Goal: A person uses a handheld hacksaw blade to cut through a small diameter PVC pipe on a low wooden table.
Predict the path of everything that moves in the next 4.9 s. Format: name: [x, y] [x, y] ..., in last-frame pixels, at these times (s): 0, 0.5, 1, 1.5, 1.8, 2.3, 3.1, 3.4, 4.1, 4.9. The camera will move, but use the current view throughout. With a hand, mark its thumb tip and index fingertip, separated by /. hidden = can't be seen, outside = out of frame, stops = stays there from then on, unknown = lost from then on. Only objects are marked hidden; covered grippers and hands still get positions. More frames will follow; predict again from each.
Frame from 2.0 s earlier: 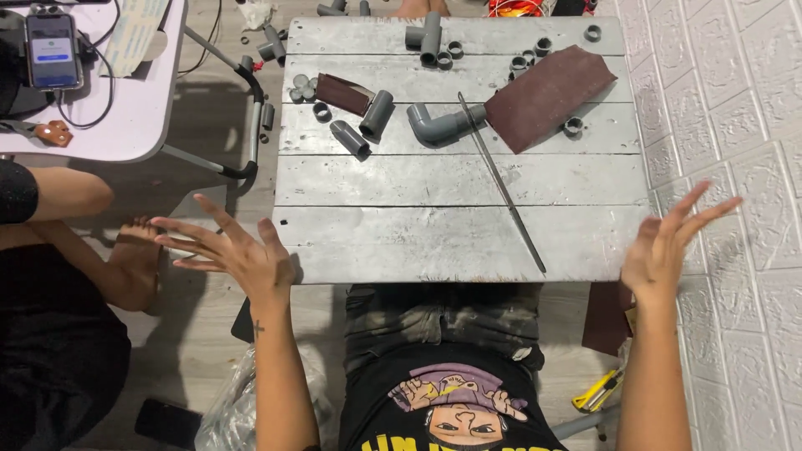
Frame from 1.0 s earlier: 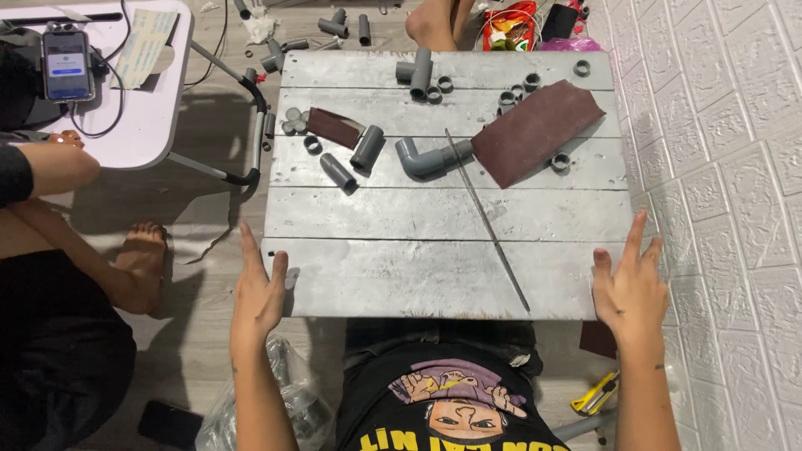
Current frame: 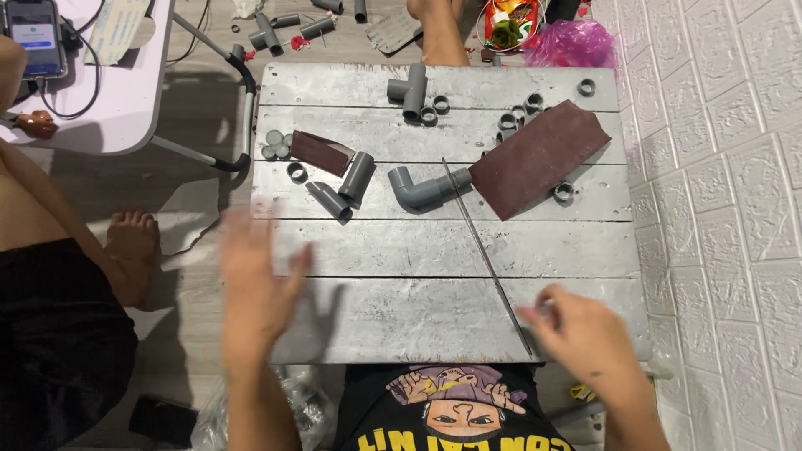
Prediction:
hacksaw blade with black grip: [487, 258] [493, 184] [464, 112] [454, 117] [442, 120] [447, 122] [438, 123] [436, 123] [448, 142] [459, 122]
gray PVC elbow with short pipe: [427, 192] [438, 145] [404, 103] [396, 102] [419, 111] [425, 107] [415, 107] [412, 111] [446, 134] [456, 150]
left hand: [314, 251]/[276, 205] [435, 182]/[416, 149] [406, 143]/[387, 121] [406, 141]/[377, 133] [421, 152]/[396, 152] [433, 146]/[412, 137] [422, 131]/[408, 140] [420, 136]/[407, 141] [446, 190]/[432, 158] [449, 195]/[451, 160]
right hand: [522, 310]/[545, 307] [523, 254]/[532, 259] [534, 162]/[532, 162] [520, 148]/[513, 140] [509, 149]/[499, 143] [510, 153]/[503, 146] [498, 156]/[482, 143] [495, 155]/[479, 143] [489, 175]/[486, 158] [497, 197]/[495, 181]

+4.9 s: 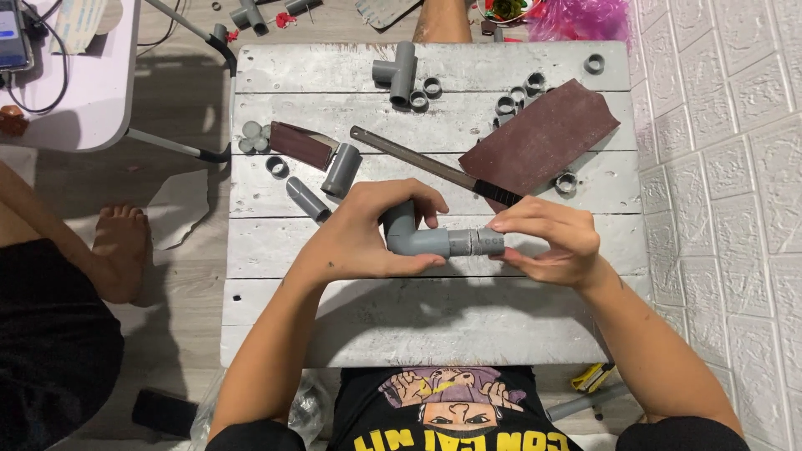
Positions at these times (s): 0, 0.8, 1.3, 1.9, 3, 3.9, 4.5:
gray PVC elbow with short pipe: [436, 242] [437, 247] [449, 266] [450, 262] [459, 188] [433, 167] [360, 133]
left hand: [438, 256]/[441, 213] [435, 198]/[424, 229] [449, 222]/[437, 250] [450, 220]/[437, 257] [477, 210]/[459, 170] [455, 182]/[442, 162] [378, 128]/[374, 119]
right hand: [496, 247]/[494, 228] [526, 260]/[504, 214] [532, 221]/[477, 152] [529, 215]/[457, 190] [506, 184]/[512, 171] [490, 196]/[495, 179] [485, 198]/[490, 195]

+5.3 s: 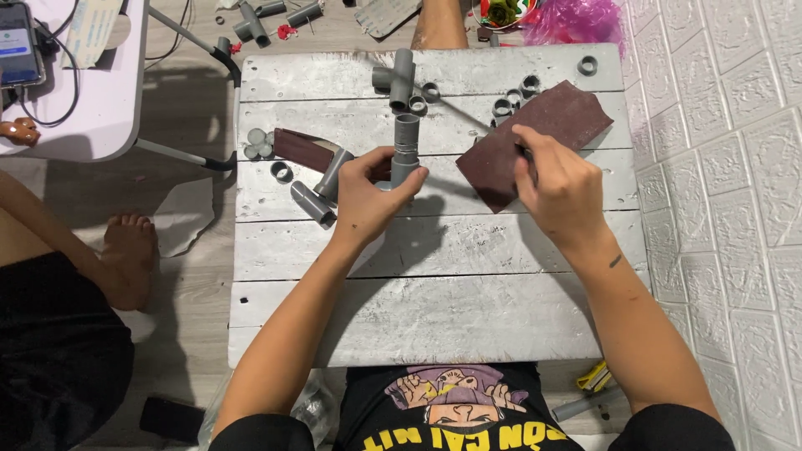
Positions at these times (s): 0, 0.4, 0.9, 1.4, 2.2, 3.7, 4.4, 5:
hacksaw blade with black grip: [476, 123] [434, 140] [425, 147] [421, 173] [428, 170] [416, 172] [394, 182] [414, 155]
gray PVC elbow with short pipe: [405, 159] [420, 170] [426, 173] [428, 172] [424, 168] [423, 169] [443, 181] [427, 169]
left hand: [429, 174]/[415, 157] [440, 187]/[427, 170] [445, 192]/[431, 181] [448, 190]/[430, 192] [438, 188]/[418, 196] [445, 190]/[423, 190] [453, 213]/[447, 175] [447, 192]/[438, 192]
right hand: [522, 152]/[516, 139] [495, 169]/[498, 142] [494, 172]/[492, 159] [499, 170]/[490, 173] [498, 169]/[488, 166] [497, 164]/[477, 160] [478, 177]/[463, 171] [494, 177]/[477, 165]

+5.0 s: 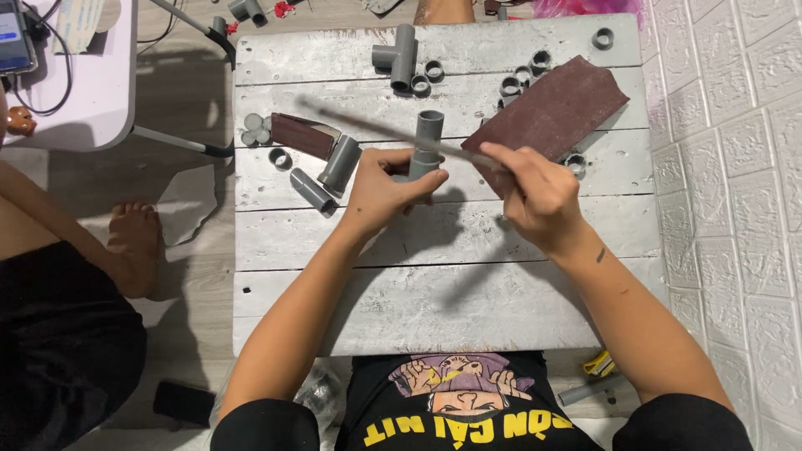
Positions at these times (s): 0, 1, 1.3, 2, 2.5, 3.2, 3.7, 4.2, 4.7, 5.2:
hacksaw blade with black grip: [411, 139] [419, 150] [410, 142] [434, 131] [447, 129] [441, 130] [417, 134] stops
gray PVC elbow with short pipe: [426, 153] [422, 150] [413, 143] [383, 128] [383, 126] [384, 126] [413, 135] [412, 130] stops
left hand: [447, 178]/[438, 177] [436, 172]/[415, 177] [434, 163]/[412, 172] [402, 146]/[391, 151] [401, 145]/[390, 148] [405, 151]/[389, 155] [428, 161]/[411, 168] [418, 152]/[400, 160] [428, 153]/[399, 145] [416, 153]/[392, 149]
right hand: [497, 161]/[479, 149] [488, 156]/[471, 146] [491, 153]/[475, 144] [514, 135]/[506, 131] [526, 126]/[516, 126] [515, 133]/[509, 126] [503, 136]/[494, 132] [498, 137]/[501, 125] [512, 126]/[501, 124] [510, 126]/[503, 123]

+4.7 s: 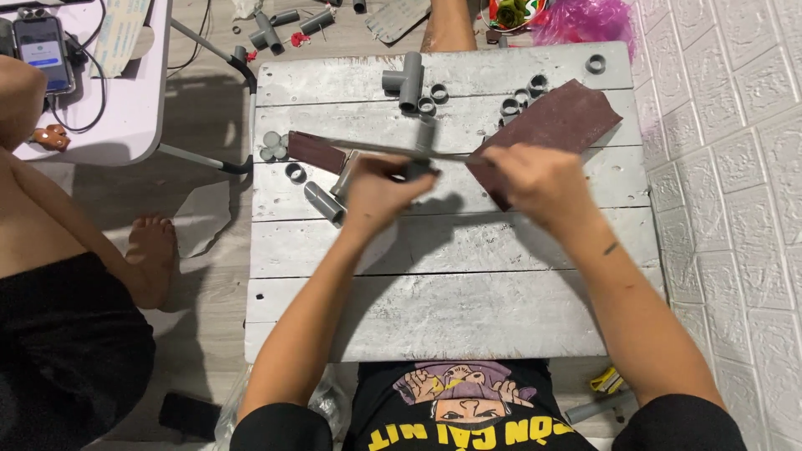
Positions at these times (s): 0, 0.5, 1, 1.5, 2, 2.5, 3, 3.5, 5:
hacksaw blade with black grip: [417, 153] [420, 154] [409, 158] [434, 148] [424, 151] [420, 152] [422, 154] [424, 152] [444, 142]
gray PVC elbow with short pipe: [421, 153] [415, 153] [423, 158] [394, 145] [400, 150] [413, 152] [412, 153] [407, 151] [390, 140]
left hand: [432, 175]/[406, 167] [422, 174]/[399, 171] [433, 185]/[421, 190] [419, 172]/[405, 184] stops
right hand: [510, 152]/[500, 150] [509, 151]/[502, 149] [499, 151]/[483, 152] [517, 152]/[505, 149] [516, 150]/[500, 150] [514, 149]/[499, 148] [519, 146]/[505, 148] [521, 147]/[503, 149] [527, 148]/[513, 152]

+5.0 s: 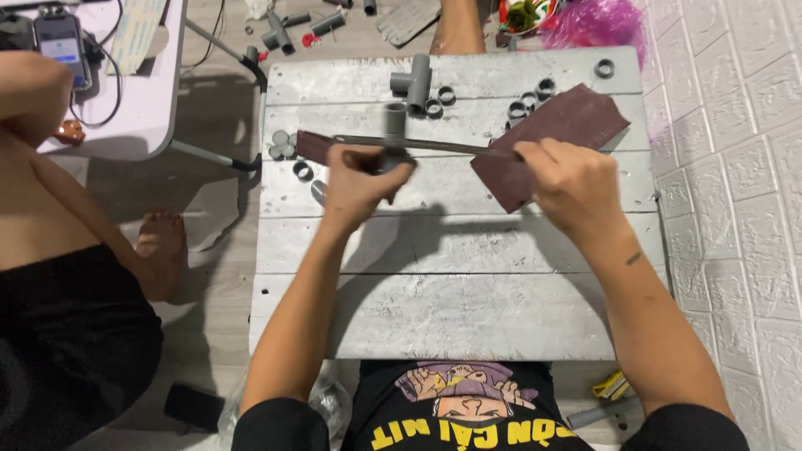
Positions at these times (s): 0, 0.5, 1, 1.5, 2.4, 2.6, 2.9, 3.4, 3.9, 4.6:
hacksaw blade with black grip: [447, 147] [529, 132] [436, 165] [462, 148] [457, 144] [436, 160] [440, 158] [431, 164] [471, 131] [450, 141]
gray PVC elbow with short pipe: [393, 145] [359, 150] [406, 162] [408, 148] [395, 149] [426, 165] [422, 162] [443, 167] [384, 141] [394, 147]
left hand: [421, 175]/[409, 189] [386, 168]/[382, 166] [425, 182]/[412, 199] [424, 172]/[414, 185] [417, 173]/[408, 181] [434, 188]/[423, 195] [437, 183]/[426, 193] [448, 186]/[433, 195] [401, 162]/[400, 161] [422, 169]/[411, 183]
right hand: [531, 153]/[517, 157] [564, 143]/[557, 139] [525, 161]/[514, 168] [539, 145]/[530, 151] [527, 147]/[517, 145] [510, 154]/[495, 151] [512, 152]/[495, 149] [499, 158]/[475, 153] [561, 132]/[543, 126] [524, 144]/[515, 146]

